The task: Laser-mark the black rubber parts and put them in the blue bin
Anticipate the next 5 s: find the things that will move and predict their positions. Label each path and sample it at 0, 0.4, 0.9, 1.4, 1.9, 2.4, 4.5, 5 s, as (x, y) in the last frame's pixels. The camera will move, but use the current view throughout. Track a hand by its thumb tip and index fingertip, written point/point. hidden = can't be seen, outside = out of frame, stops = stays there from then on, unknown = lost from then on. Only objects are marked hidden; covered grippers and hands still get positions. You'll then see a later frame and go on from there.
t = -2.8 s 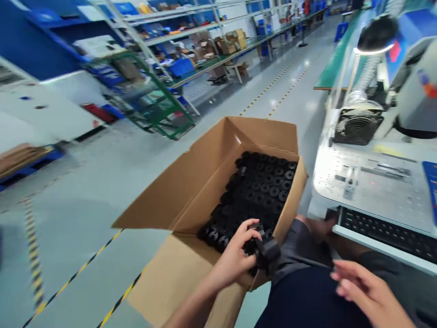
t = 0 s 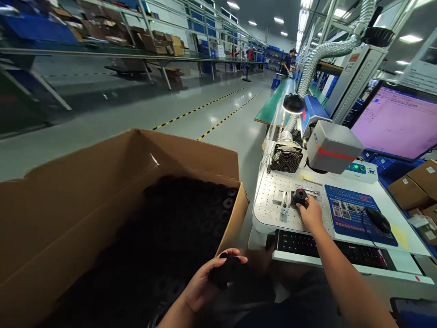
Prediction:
black round rubber part: (227, 271) (227, 269) (227, 270) (233, 265) (233, 265) (234, 262) hidden hidden
right hand: (300, 204)/(304, 195) (301, 203)/(307, 196) (301, 204)/(305, 195) (323, 251)/(321, 242) (319, 257)/(317, 246) (313, 227)/(315, 216) unknown

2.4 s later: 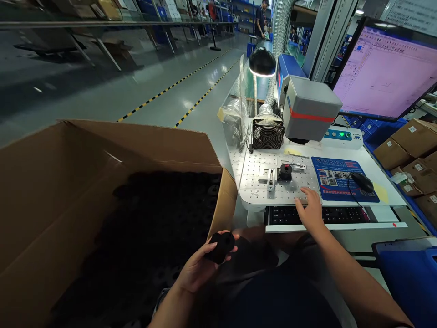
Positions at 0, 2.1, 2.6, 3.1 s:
black round rubber part: (285, 172) outside hidden hidden
black round rubber part: (221, 246) hidden hidden (255, 261)
right hand: (298, 200)/(300, 190) outside unknown

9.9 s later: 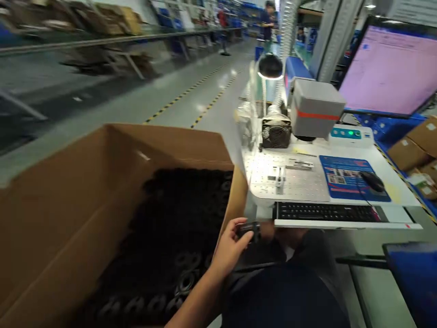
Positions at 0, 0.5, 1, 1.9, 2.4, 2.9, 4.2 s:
black round rubber part: (249, 232) (266, 250) (271, 277) (290, 170) stops
left hand: (250, 232)/(245, 222) (272, 261)/(267, 227) (278, 291)/(282, 248) (222, 246)/(217, 238) (221, 247)/(215, 238) (222, 247)/(216, 238) (232, 246)/(220, 237)

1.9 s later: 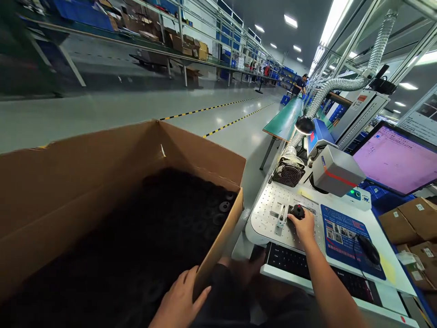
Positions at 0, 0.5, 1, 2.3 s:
left hand: (207, 282)/(202, 269) (204, 282)/(199, 268) (207, 283)/(200, 268) (218, 285)/(204, 268)
right hand: (291, 215)/(299, 210) (291, 215)/(302, 209) (295, 218)/(298, 216) (306, 281)/(309, 260)

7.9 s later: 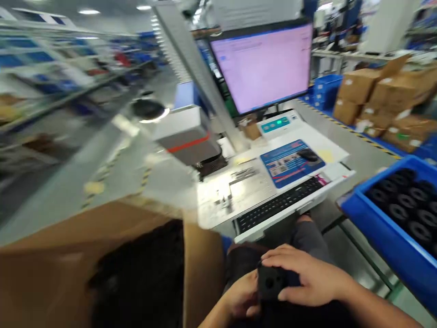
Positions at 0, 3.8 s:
black round rubber part: (271, 283) (229, 187)
right hand: (281, 308)/(261, 264) (264, 224)/(257, 220)

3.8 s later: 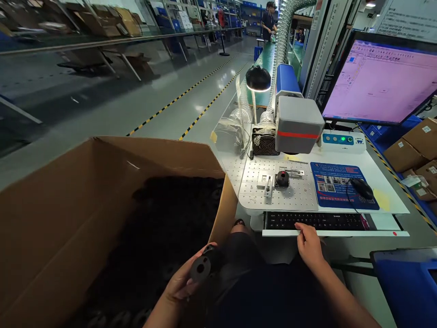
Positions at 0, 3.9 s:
right hand: (301, 233)/(295, 225) (276, 307)/(262, 270)

